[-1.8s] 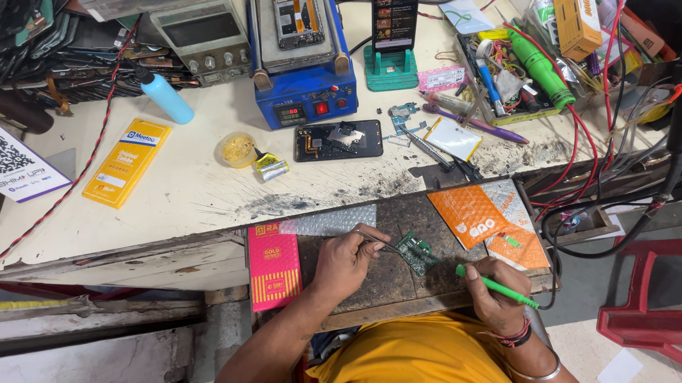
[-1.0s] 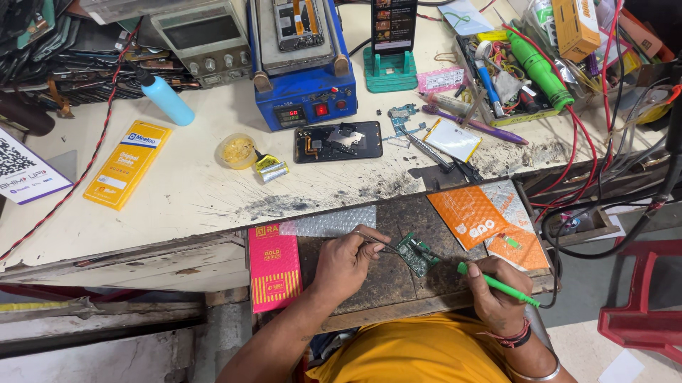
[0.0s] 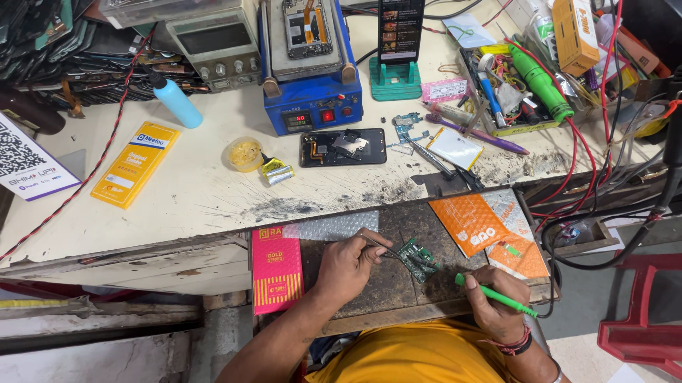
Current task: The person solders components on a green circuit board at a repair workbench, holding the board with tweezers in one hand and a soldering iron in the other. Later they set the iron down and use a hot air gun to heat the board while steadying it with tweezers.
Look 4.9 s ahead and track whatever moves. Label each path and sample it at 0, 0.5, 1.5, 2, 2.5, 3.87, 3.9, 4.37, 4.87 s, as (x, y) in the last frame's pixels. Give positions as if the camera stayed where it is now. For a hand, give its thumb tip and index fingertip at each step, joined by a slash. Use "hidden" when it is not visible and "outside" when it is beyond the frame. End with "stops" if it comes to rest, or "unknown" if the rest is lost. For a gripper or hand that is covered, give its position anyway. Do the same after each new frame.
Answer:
green soldering iron: (491, 294) (493, 293) (499, 301) (501, 304) (500, 307) (563, 300) (591, 298) outside hidden
right hand: (468, 275)/(473, 284) (471, 273)/(473, 282) (476, 279)/(486, 290) (479, 281)/(487, 292) (479, 283)/(487, 296) (544, 284)/(548, 281) (566, 286)/(570, 280) outside outside

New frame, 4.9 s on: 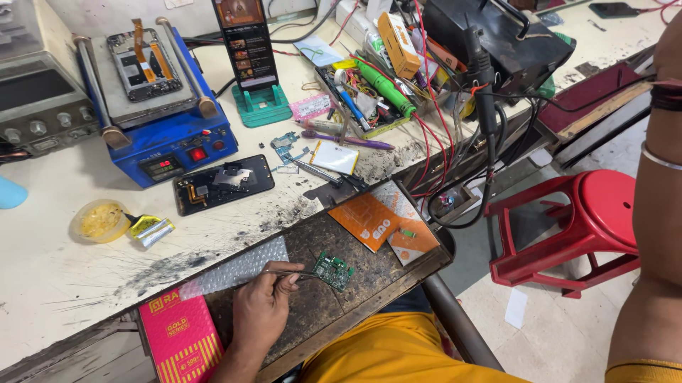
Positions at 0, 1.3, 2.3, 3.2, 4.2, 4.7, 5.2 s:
right hand: outside outside outside/(658, 3) (583, 70)/(569, 76) (488, 141)/(483, 145) unknown

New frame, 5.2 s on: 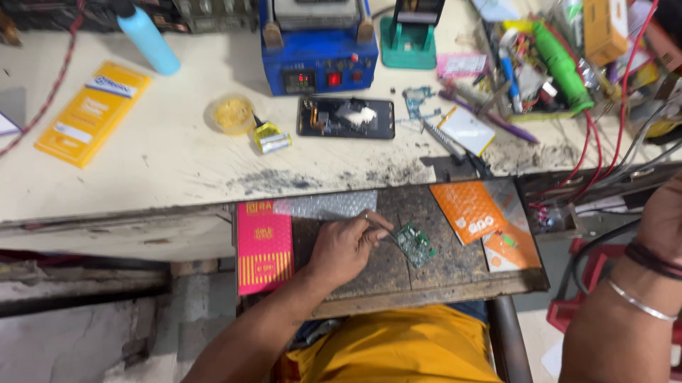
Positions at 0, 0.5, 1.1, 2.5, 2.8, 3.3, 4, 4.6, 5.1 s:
metal tweezers: (379, 227) (379, 234) (377, 237) (368, 227) (365, 222) (362, 222) (359, 224) (352, 223) (354, 224)
black hot air gun: hidden (523, 244) (500, 198) (476, 208) (462, 204) (467, 201) (475, 204) stops
green circuit board: (415, 245) (415, 249) (415, 247) (398, 246) stops
left hand: (383, 231)/(384, 226) (385, 238)/(384, 230) (388, 243)/(387, 235) (373, 221)/(372, 215) (372, 212)/(369, 205) (370, 212)/(367, 207) (364, 219)/(365, 215) (363, 218)/(358, 211) (361, 218)/(356, 213)
right hand: outside/(674, 162) (562, 249)/(539, 241) (517, 189)/(512, 184) (498, 197)/(491, 198) (487, 185)/(475, 189) (484, 179)/(473, 187) (478, 195)/(469, 193) stops

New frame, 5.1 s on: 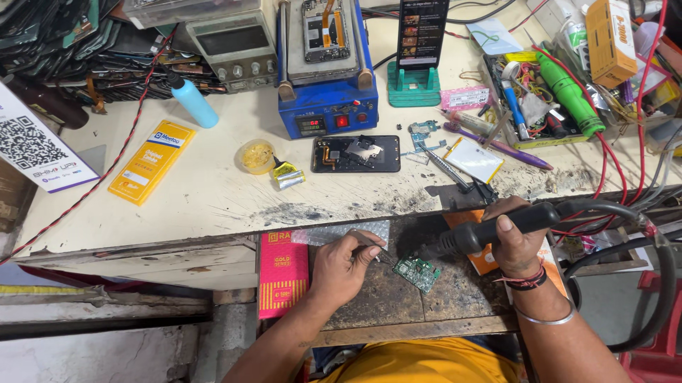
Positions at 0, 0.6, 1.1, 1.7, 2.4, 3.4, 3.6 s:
metal tweezers: (373, 253) (376, 252) (376, 253) (376, 252) (376, 254) (376, 259) (373, 268)
black hot air gun: (492, 230) (492, 231) (494, 232) (495, 232) (498, 232) (505, 239) (501, 240)
left hand: (380, 247)/(376, 242) (379, 249)/(377, 244) (380, 250)/(377, 244) (380, 250)/(377, 245) (381, 252)/(377, 246) (385, 263)/(377, 262) (384, 272)/(364, 285)
right hand: (502, 221)/(493, 218) (502, 223)/(492, 219) (504, 223)/(496, 220) (504, 224)/(495, 220) (506, 223)/(498, 222) (516, 231)/(510, 230) (513, 233)/(506, 231)

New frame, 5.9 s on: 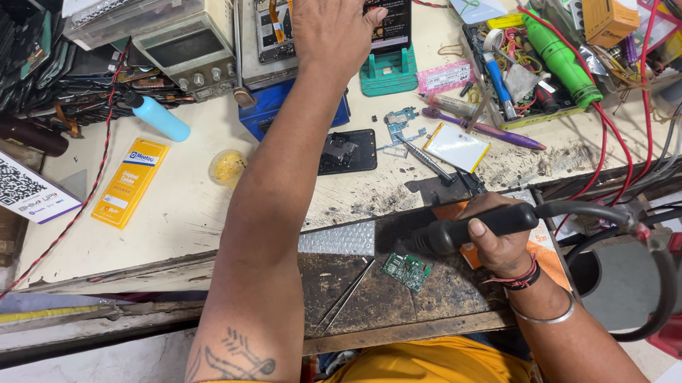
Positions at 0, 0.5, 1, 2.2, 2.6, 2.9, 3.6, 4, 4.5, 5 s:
black hot air gun: (471, 228) (471, 228) (472, 227) (471, 227) (470, 229) (474, 227) (502, 237) (501, 237) (494, 236) (491, 231)
right hand: (471, 224)/(467, 222) (470, 224)/(467, 223) (472, 222)/(468, 222) (469, 220)/(466, 221) (469, 223)/(466, 223) (477, 221)/(474, 220) (515, 228)/(506, 226) (511, 228)/(506, 227) (502, 227)/(499, 225) (496, 225)/(491, 226)

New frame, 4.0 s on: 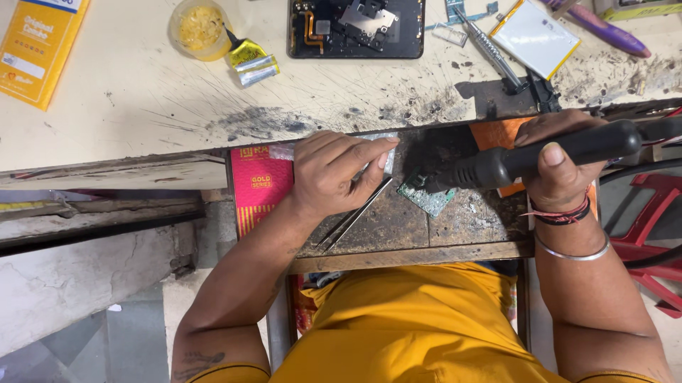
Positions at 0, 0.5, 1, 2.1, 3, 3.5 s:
right hand: (552, 151)/(537, 148) (543, 148)/(531, 145) (533, 145)/(519, 145) (549, 149)/(537, 145) (546, 151)/(541, 147) (542, 153)/(538, 147)

